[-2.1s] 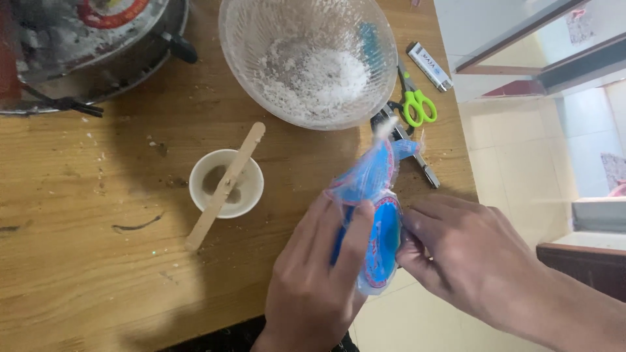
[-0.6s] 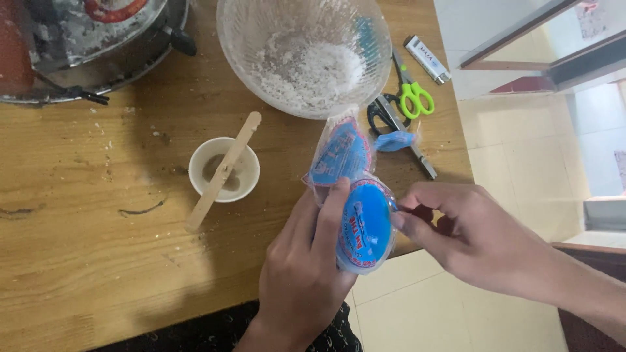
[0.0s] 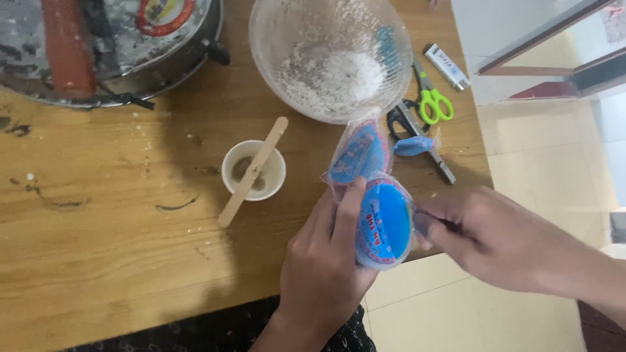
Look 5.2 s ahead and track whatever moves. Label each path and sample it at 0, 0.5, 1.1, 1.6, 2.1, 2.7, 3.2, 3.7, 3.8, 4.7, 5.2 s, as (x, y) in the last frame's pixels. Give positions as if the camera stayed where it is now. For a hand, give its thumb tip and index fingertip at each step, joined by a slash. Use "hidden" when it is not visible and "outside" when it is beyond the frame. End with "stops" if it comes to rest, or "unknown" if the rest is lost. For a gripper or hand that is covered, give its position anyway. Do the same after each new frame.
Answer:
plastic cup of blue gel: (382, 222) (377, 216) (368, 221) (372, 219) (376, 218) (383, 213) (384, 216) (386, 212) (382, 210) (379, 213) (386, 219)
clear plastic cup: (372, 228) (367, 223) (359, 228) (364, 226) (367, 225) (374, 220) (375, 223) (377, 220) (375, 219) (371, 220) (375, 224)
left hand: (383, 234)/(364, 179) (382, 246)/(354, 177) (354, 217)/(345, 178) (382, 245)/(347, 180) (373, 250)/(348, 180) (390, 241)/(353, 175) (389, 243)/(351, 174) (386, 244)/(351, 174) (393, 246)/(353, 175) (398, 236)/(351, 173) (390, 224)/(357, 181)
right hand: (420, 220)/(444, 245) (421, 236)/(437, 243) outside/(296, 325) (384, 343)/(375, 339) outside/(400, 347) outside (444, 317)/(435, 316) outside outside (414, 237)/(416, 246) (423, 223)/(435, 241)

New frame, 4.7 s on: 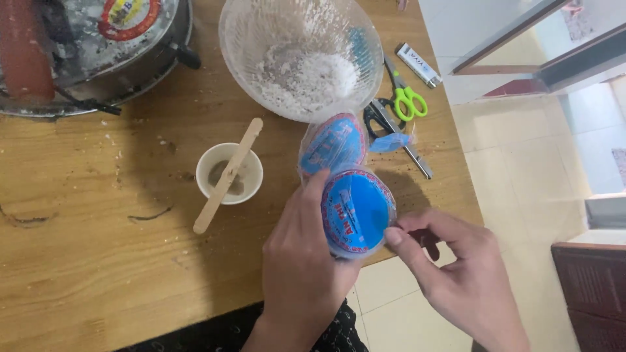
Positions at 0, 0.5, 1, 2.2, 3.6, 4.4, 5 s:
left hand: (378, 234)/(325, 174) (368, 222)/(332, 181) (376, 214)/(329, 170) (382, 224)/(330, 173) (376, 222)/(331, 173) (377, 234)/(324, 172) (375, 239)/(328, 168)
right hand: (393, 234)/(396, 242) (402, 219)/(415, 236) (401, 218)/(417, 228) (417, 220)/(400, 218) (393, 231)/(403, 223) (397, 226)/(406, 234) (398, 126)/(429, 151)

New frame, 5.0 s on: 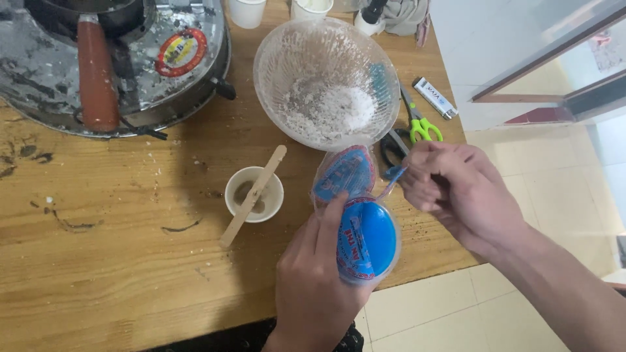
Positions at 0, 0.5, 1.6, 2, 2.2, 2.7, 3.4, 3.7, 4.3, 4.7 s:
plastic cup of blue gel: (368, 241) (368, 241) (365, 238) (378, 266) (376, 272) (378, 276) (359, 272) (367, 284) (443, 253) (447, 236)
clear plastic cup: (359, 245) (360, 247) (353, 242) (361, 265) (361, 269) (364, 272) (346, 266) (350, 271) (363, 262) (362, 266)
round blue film lid: (344, 175) (346, 174) (348, 173) (367, 185) (377, 185) (372, 185) (342, 181) (351, 198) (348, 193) (347, 189)
left hand: (386, 265)/(344, 195) (381, 263)/(344, 197) (396, 262)/(308, 185) (397, 291)/(299, 181) (392, 299)/(300, 175) (387, 308)/(302, 176) (387, 281)/(300, 184) (385, 282)/(317, 190) (385, 278)/(314, 188) (400, 286)/(303, 186)
right hand: (411, 160)/(439, 184) (405, 137)/(439, 145) (437, 173)/(450, 153) (398, 187)/(406, 220) (379, 179)/(362, 196) (373, 177)/(368, 199) (375, 300)/(399, 198) (357, 333)/(360, 218) (458, 298)/(456, 192) (435, 269)/(442, 192)

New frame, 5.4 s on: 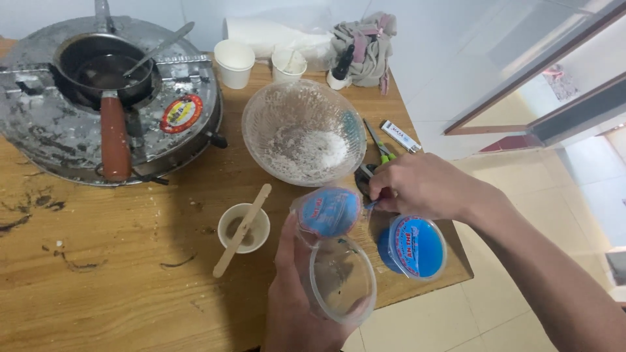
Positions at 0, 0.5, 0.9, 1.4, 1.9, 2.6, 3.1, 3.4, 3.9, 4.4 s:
plastic cup of blue gel: (413, 246) (413, 246) (413, 246) (413, 246) (413, 246) (425, 248) (342, 277) (332, 282) (335, 274) (344, 278)
clear plastic cup: (338, 281) (338, 278) (342, 282) (343, 288) (334, 275) (342, 270) (319, 279) (318, 286) (328, 281) (340, 283)
round blue film lid: (328, 212) (315, 224) (319, 219) (338, 217) (327, 258) (339, 259) hidden hidden hidden hidden
torn blue film scrap: (373, 204) (341, 251) (337, 254) (337, 268) hidden hidden hidden hidden hidden hidden
left hand: (373, 300)/(288, 214) (369, 283)/(287, 219) (375, 300)/(300, 214) (377, 300)/(271, 214) (364, 297)/(310, 218) (364, 286)/(331, 236) (356, 291)/(329, 245) (346, 287)/(324, 262) (375, 304)/(321, 236) (360, 293)/(309, 225)
right hand: (380, 207)/(377, 199) (339, 273)/(348, 265) (373, 213)/(365, 223) (375, 233)/(349, 227) (372, 333)/(328, 297) (416, 285)/(411, 202) (320, 325)/(317, 230) (305, 333)/(301, 237) (332, 348)/(327, 207) (326, 333)/(381, 217)

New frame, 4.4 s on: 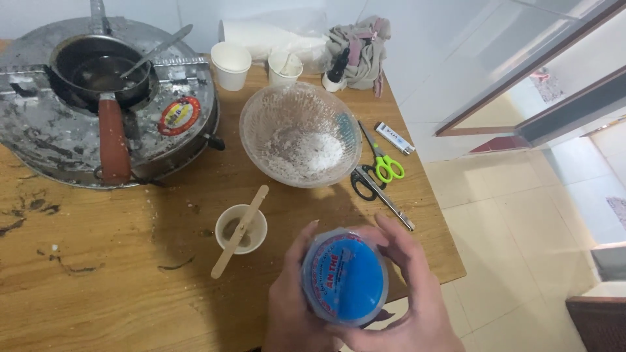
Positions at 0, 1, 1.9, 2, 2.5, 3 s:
plastic cup of blue gel: (344, 278) hidden (323, 315) (329, 315) (337, 315) (335, 312)
clear plastic cup: (339, 283) hidden (303, 325) (308, 324) (321, 321) (317, 319)
right hand: (328, 331)/(379, 218) (404, 199)/(395, 202) (306, 332)/(296, 304) (313, 329)/(308, 304) (319, 322)/(327, 301) (311, 299)/(314, 296)

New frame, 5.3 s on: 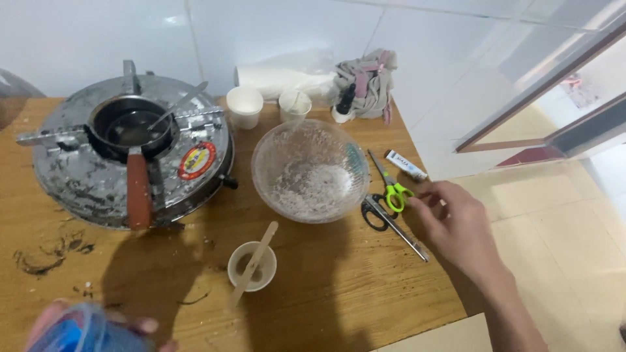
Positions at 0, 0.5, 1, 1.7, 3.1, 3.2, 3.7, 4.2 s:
plastic cup of blue gel: hidden outside (126, 348) (131, 340) (133, 306) (133, 306) hidden hidden
clear plastic cup: hidden outside outside outside (136, 311) (136, 311) hidden hidden
green-handled scissors: (391, 188) (386, 196) (415, 219) (230, 326) (440, 306) (468, 328) outside outside
right hand: (407, 204)/(411, 198) (407, 205)/(425, 200) (426, 265)/(425, 247) (250, 325)/(264, 313) (485, 340)/(478, 331) outside outside outside

